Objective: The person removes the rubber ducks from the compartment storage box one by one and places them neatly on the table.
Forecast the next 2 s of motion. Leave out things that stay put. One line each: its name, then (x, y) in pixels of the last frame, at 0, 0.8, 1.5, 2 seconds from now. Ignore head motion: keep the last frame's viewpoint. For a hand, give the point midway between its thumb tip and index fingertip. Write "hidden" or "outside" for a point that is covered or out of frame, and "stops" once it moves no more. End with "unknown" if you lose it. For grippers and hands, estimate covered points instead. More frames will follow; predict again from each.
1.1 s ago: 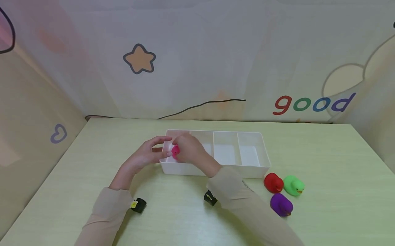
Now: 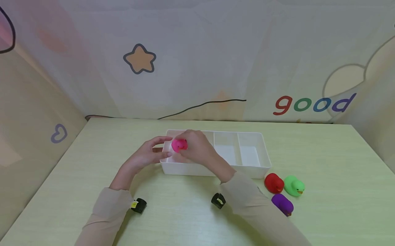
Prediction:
pink rubber duck: (180, 145) (189, 140) (211, 135) (232, 139)
right hand: (181, 145) (192, 140) (213, 135) (235, 138)

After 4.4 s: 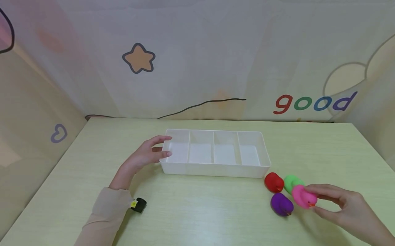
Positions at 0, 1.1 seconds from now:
pink rubber duck: (304, 197) (303, 206)
right hand: (302, 194) (299, 202)

